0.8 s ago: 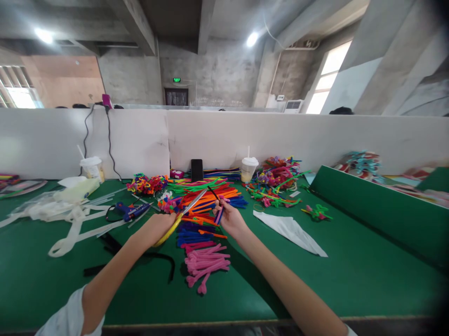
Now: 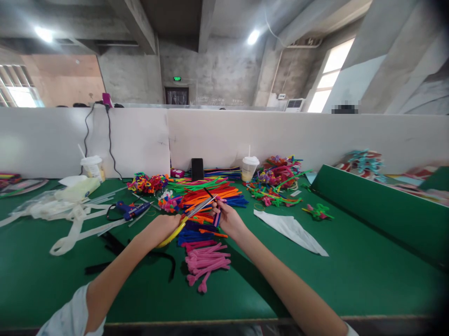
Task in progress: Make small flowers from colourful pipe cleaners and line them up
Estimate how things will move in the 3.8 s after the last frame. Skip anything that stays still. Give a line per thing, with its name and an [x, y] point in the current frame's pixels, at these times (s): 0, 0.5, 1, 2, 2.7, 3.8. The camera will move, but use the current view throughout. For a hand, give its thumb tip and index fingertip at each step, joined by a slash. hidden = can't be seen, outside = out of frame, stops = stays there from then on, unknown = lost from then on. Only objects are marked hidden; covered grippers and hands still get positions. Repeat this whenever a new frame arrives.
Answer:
scissors with red and yellow handles: [182, 221] [182, 221] [182, 221] [176, 219] [164, 231] [164, 231]
pink and blue pipe cleaner flower: [218, 208] [218, 208] [218, 208] [217, 212] [206, 215] [204, 212]
left hand: [178, 224]/[179, 223] [177, 224]/[177, 223] [175, 226]/[176, 223] [179, 219]/[172, 218] [199, 214]/[200, 217] [200, 213]/[198, 218]
right hand: [217, 201]/[218, 201] [217, 201]/[219, 202] [217, 201]/[219, 202] [215, 205]/[219, 207] [205, 212]/[206, 217] [203, 212]/[207, 218]

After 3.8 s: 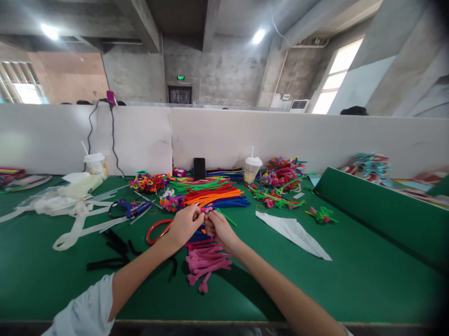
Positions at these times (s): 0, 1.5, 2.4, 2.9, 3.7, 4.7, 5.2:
pink and blue pipe cleaner flower: [206, 212] [198, 237] [203, 232] [206, 230] [206, 212] stops
left hand: [202, 213]/[200, 218] [202, 222]/[196, 228] [201, 226]/[200, 228] [201, 224]/[201, 227] [201, 216]/[200, 218] [203, 215]/[200, 216] [202, 218]/[205, 216]
right hand: [205, 212]/[208, 219] [201, 236]/[209, 245] [204, 224]/[205, 232] [203, 221]/[207, 225] [207, 214]/[208, 223] [207, 218]/[207, 228] [206, 216]/[207, 227]

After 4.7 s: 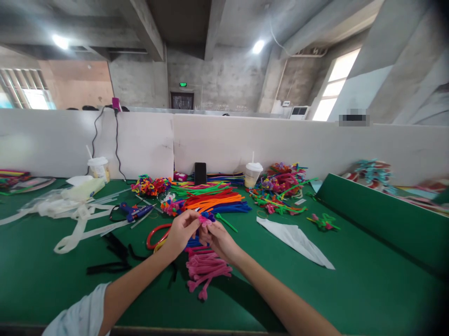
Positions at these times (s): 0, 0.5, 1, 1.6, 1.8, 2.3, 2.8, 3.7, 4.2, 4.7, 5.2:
pink and blue pipe cleaner flower: [206, 219] [206, 219] [203, 221] [204, 221] [203, 223] [202, 222] [202, 224] [201, 224] [199, 225] [199, 219] [200, 221]
left hand: [203, 219]/[201, 221] [203, 222]/[205, 220] [205, 224]/[205, 223] [205, 223]/[206, 224] [205, 225]/[205, 226] [204, 223]/[203, 224] [204, 224]/[201, 227] [202, 224]/[198, 230] [201, 225]/[198, 230] [197, 223]/[197, 223] [198, 222]/[199, 224]

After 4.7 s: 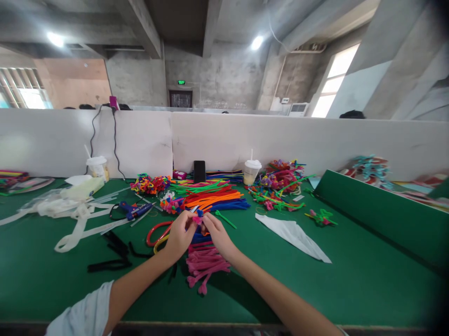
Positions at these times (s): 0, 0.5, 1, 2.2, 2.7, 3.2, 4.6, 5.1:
left hand: [195, 220]/[196, 220] [197, 219]/[198, 221] [197, 217]/[197, 218] [203, 233]/[202, 240] [202, 233]/[203, 238] [189, 215]/[195, 215] [196, 219]/[192, 225] [191, 212]/[191, 222]
right hand: [204, 215]/[205, 227] [202, 219]/[203, 224] [201, 220]/[202, 225] [207, 216]/[194, 216] [206, 217]/[193, 216] [212, 214]/[205, 207] [203, 217]/[202, 224] [202, 216]/[200, 220]

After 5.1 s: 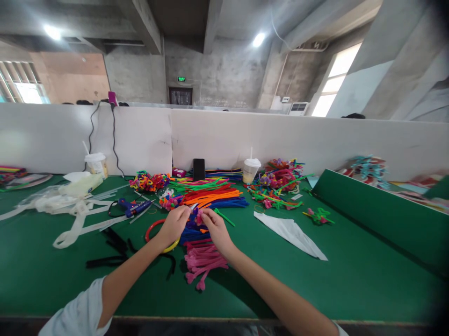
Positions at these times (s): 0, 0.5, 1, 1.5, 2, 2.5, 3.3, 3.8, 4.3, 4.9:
left hand: [190, 209]/[190, 219] [194, 213]/[193, 217] [195, 219]/[195, 215] [195, 218]/[195, 211] [196, 219]/[197, 212] [196, 218]/[197, 212] [191, 219]/[195, 216] [190, 218]/[191, 217] [192, 222]/[196, 219] [188, 222]/[192, 223]
right hand: [201, 213]/[199, 217] [199, 216]/[198, 212] [202, 213]/[201, 212] [200, 215]/[197, 214] [199, 215]/[200, 218] [198, 215]/[199, 219] [205, 210]/[201, 212] [202, 211]/[201, 217] [200, 213]/[200, 219] [197, 223]/[194, 217]

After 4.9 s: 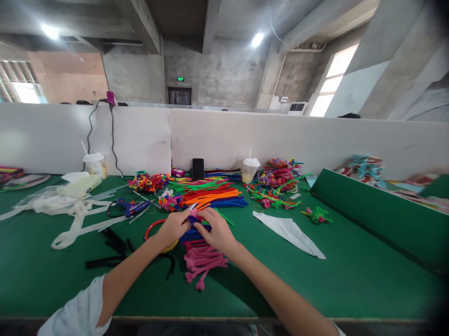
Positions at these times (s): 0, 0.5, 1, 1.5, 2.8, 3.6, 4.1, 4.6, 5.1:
left hand: [188, 222]/[191, 223] [189, 221]/[191, 222] [190, 222]/[197, 219] [189, 219]/[195, 217] [176, 189]/[175, 196] [176, 184]/[175, 189] [160, 200]/[168, 199] [163, 197]/[168, 195] [155, 191]/[159, 185]
right hand: [197, 223]/[193, 217] [197, 223]/[192, 213] [201, 214]/[199, 216] [204, 211]/[199, 213] [206, 214]/[201, 213] [205, 211]/[198, 210] [180, 204]/[169, 192] [177, 205]/[168, 198] [176, 205]/[169, 199]

